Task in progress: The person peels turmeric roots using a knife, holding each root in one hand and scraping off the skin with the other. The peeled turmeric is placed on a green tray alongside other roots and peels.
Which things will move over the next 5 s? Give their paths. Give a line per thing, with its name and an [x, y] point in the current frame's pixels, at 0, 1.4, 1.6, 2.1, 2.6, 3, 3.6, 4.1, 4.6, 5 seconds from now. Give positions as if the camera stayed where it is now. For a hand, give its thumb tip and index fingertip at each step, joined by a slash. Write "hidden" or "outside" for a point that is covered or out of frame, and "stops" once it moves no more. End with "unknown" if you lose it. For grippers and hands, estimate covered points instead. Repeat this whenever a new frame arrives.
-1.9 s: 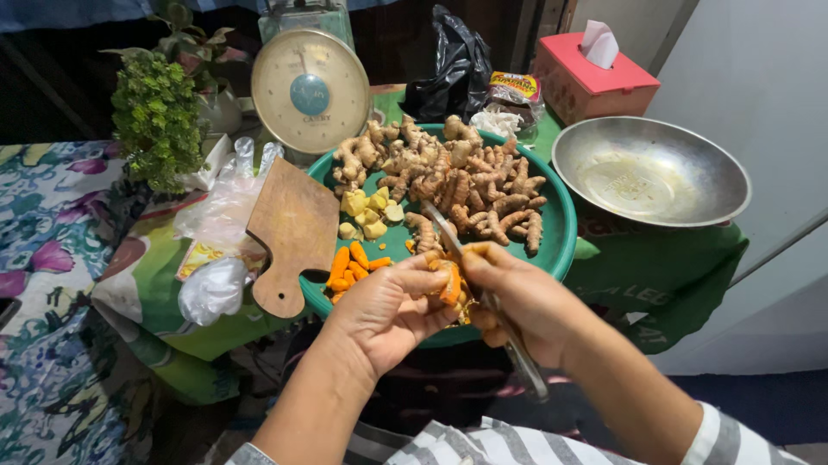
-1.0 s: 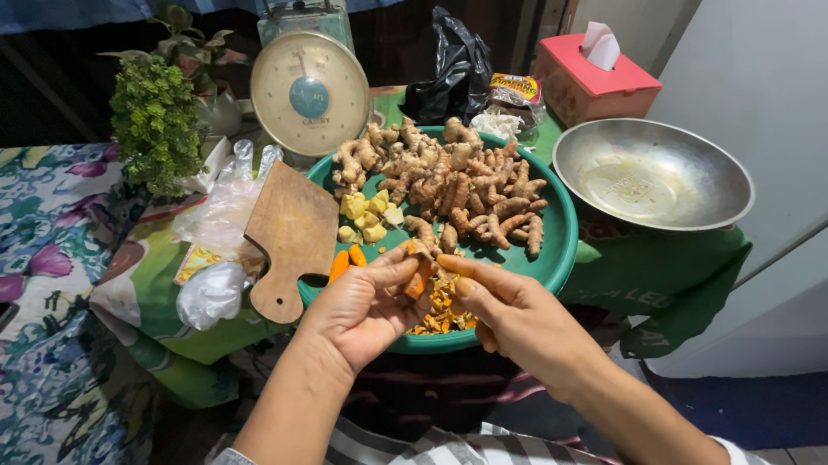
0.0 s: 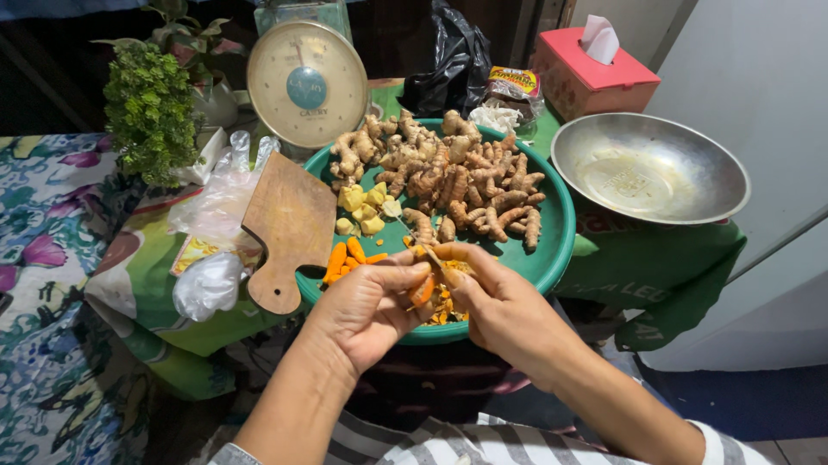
small metal kitchen knife: [442, 271] [479, 279] [476, 279] [433, 291] [432, 292] [430, 290] [430, 281] [432, 266] [437, 267] [445, 276]
partly peeled orange turmeric root: [423, 284] [422, 274] [426, 271] [409, 261] [411, 263] [411, 264] [415, 274] [426, 284] [428, 290] [430, 294]
left hand: [420, 267]/[429, 252] [410, 261]/[426, 249] [410, 263]/[422, 244] [394, 256]/[390, 248] [398, 256]/[395, 252] [401, 253]/[398, 253] [404, 273]/[405, 251] [420, 272]/[430, 251] [422, 275]/[431, 252] [424, 278]/[433, 259]
right hand: [456, 275]/[432, 259] [478, 260]/[465, 287] [478, 270]/[453, 254] [449, 309]/[431, 270] [444, 309]/[428, 276] [443, 309]/[427, 267] [439, 292]/[427, 269] [446, 285]/[437, 272] [455, 285]/[437, 266] [454, 271]/[436, 264]

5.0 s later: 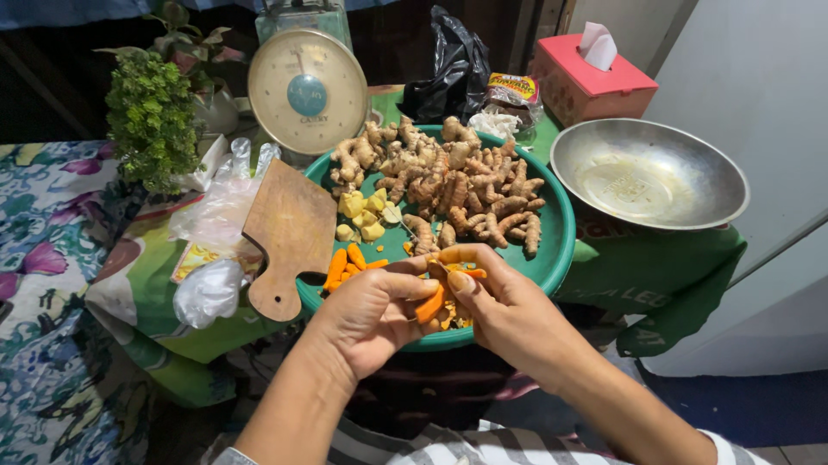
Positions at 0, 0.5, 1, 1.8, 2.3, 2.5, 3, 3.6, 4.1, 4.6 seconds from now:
small metal kitchen knife: [446, 280] [474, 287] [465, 278] [436, 290] [436, 276] [438, 276] [443, 273] [472, 286] [459, 280] [442, 283]
partly peeled orange turmeric root: [431, 298] [430, 286] [423, 277] [414, 267] [426, 275] [428, 276] [431, 278] [432, 277] [427, 281] [423, 282]
left hand: [425, 282]/[434, 263] [420, 273]/[429, 261] [406, 272]/[410, 259] [399, 263]/[402, 259] [413, 268]/[422, 265] [413, 274]/[423, 263] [421, 275]/[439, 258] [416, 271]/[425, 255] [414, 269]/[421, 256] [413, 278]/[422, 256]
right hand: [455, 276]/[437, 268] [480, 271]/[463, 276] [471, 276]/[446, 283] [451, 301]/[429, 272] [447, 291]/[439, 275] [448, 289]/[439, 281] [455, 281]/[437, 275] [475, 258]/[456, 285] [466, 282]/[443, 267] [456, 301]/[434, 269]

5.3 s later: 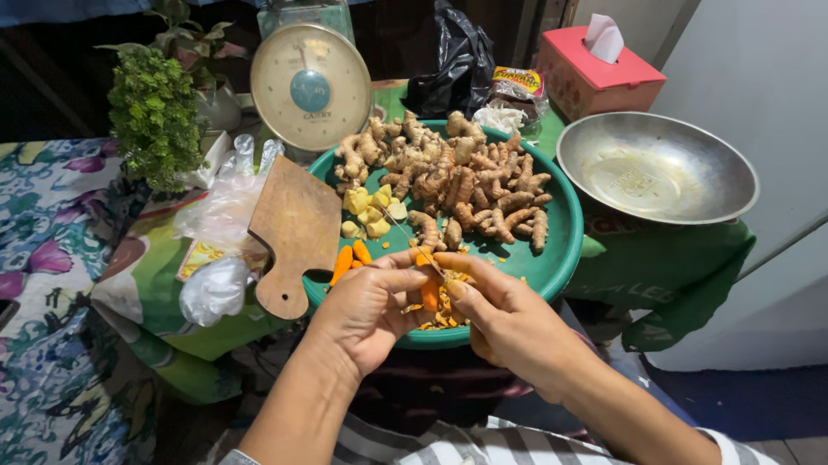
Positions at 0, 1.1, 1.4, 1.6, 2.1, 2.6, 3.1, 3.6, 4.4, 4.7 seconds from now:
small metal kitchen knife: [444, 275] [458, 276] [479, 286] [480, 272] [472, 263] [470, 281] [453, 298] [451, 293] [452, 282] [451, 279]
partly peeled orange turmeric root: [428, 283] [437, 304] [437, 292] [423, 289] [425, 294] [420, 271] [426, 268] [427, 269] [440, 274] [437, 271]
left hand: [421, 271]/[429, 251] [429, 287]/[439, 277] [425, 272]/[442, 260] [410, 280]/[426, 262] [419, 282]/[422, 276] [405, 271]/[413, 258] [411, 263]/[421, 251] [414, 268]/[423, 252] [427, 276]/[436, 258] [421, 273]/[429, 256]
right hand: [454, 289]/[433, 267] [461, 270]/[454, 278] [482, 260]/[468, 272] [482, 253]/[470, 275] [437, 273]/[435, 261] [437, 299]/[434, 285] [465, 313]/[442, 269] [468, 320]/[439, 274] [464, 290]/[444, 265] [462, 294]/[440, 260]

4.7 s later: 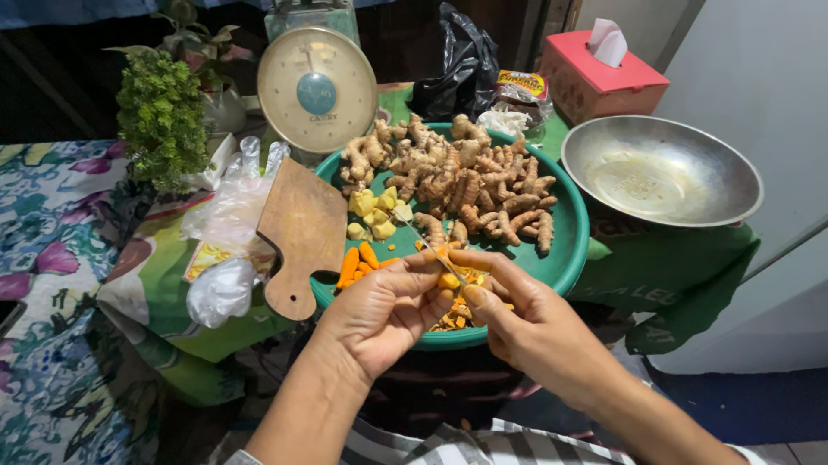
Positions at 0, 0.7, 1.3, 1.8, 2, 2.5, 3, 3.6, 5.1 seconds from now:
small metal kitchen knife: [461, 279] [498, 291] [507, 273] [505, 264] [483, 298] [474, 310] [478, 306] [480, 314] [480, 296]
partly peeled orange turmeric root: [446, 271] [443, 269] [457, 277] [451, 286] [443, 275] [442, 272] [451, 280] [455, 287] [410, 289]
left hand: [430, 273]/[437, 256] [429, 271]/[435, 256] [436, 279]/[448, 266] [438, 286]/[449, 254] [425, 275]/[437, 248] [427, 277]/[437, 244] [438, 283]/[443, 255] [438, 286]/[442, 260] [402, 275]/[401, 260]
right hand: [472, 294]/[450, 261] [505, 264]/[481, 288] [482, 277]/[480, 279] [506, 260]/[480, 271] [507, 311]/[475, 280] [498, 325]/[470, 291] [497, 316]/[472, 290] [500, 333]/[468, 287] [467, 279]/[463, 298]

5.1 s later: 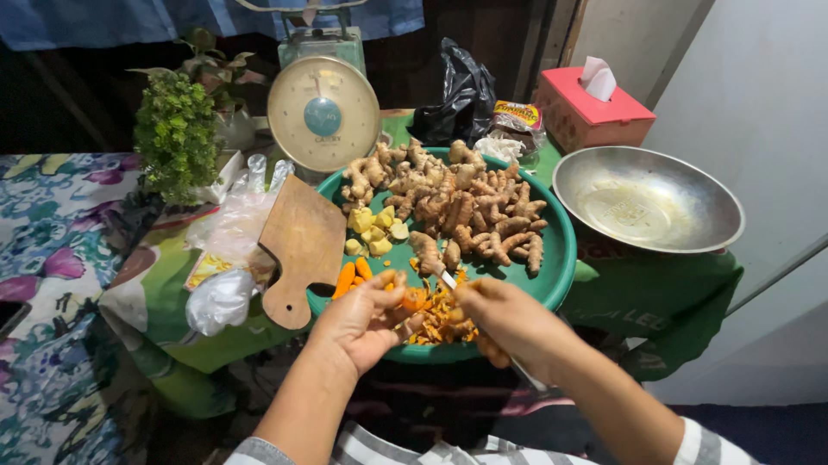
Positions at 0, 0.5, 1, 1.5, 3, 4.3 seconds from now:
small metal kitchen knife: [472, 307] [468, 299] [464, 291] [445, 290] [451, 297] [460, 300]
partly peeled orange turmeric root: [406, 301] [415, 306] [414, 293] [421, 277] stops
left hand: [399, 287]/[399, 273] [407, 293]/[402, 281] [404, 287]/[400, 268] [413, 285]/[420, 255] [413, 282]/[417, 254] [421, 281]/[431, 261]
right hand: [460, 292]/[456, 310] [460, 316]/[471, 332] [468, 302]/[454, 277] [458, 298]/[429, 280] [466, 310]/[437, 278] [466, 304]/[440, 273]

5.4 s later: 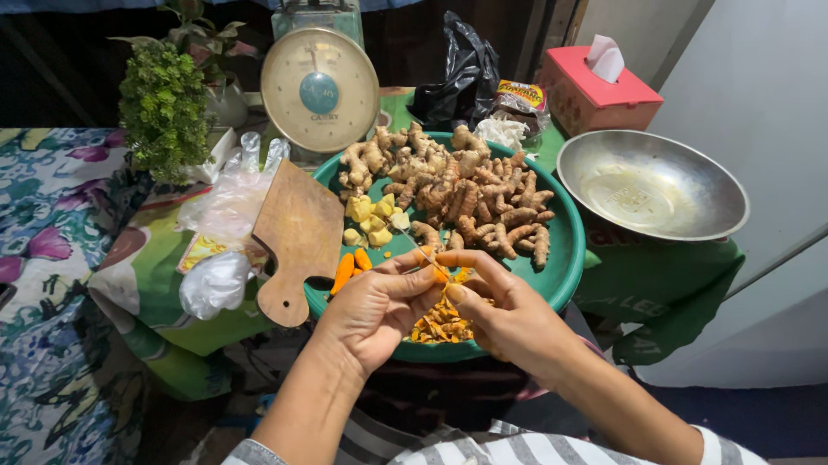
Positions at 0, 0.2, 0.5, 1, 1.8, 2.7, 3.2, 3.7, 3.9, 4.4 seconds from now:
small metal kitchen knife: [450, 279] [447, 272] [452, 274] [478, 276] [442, 270] [456, 269] [470, 280] [485, 285] [485, 276] [475, 286]
left hand: [425, 269]/[434, 250] [424, 269]/[427, 254] [425, 272]/[427, 256] [434, 276]/[432, 248] [429, 271]/[436, 256] [430, 273]/[434, 252] [444, 285]/[449, 259] [414, 262]/[422, 241] stops
right hand: [451, 291]/[436, 265] [451, 283]/[439, 260] [455, 286]/[441, 256] [477, 263]/[459, 254] [448, 286]/[435, 260] [459, 275]/[441, 251] [460, 267]/[452, 265] [483, 263]/[472, 256] [483, 250]/[472, 282] [473, 277]/[449, 260]

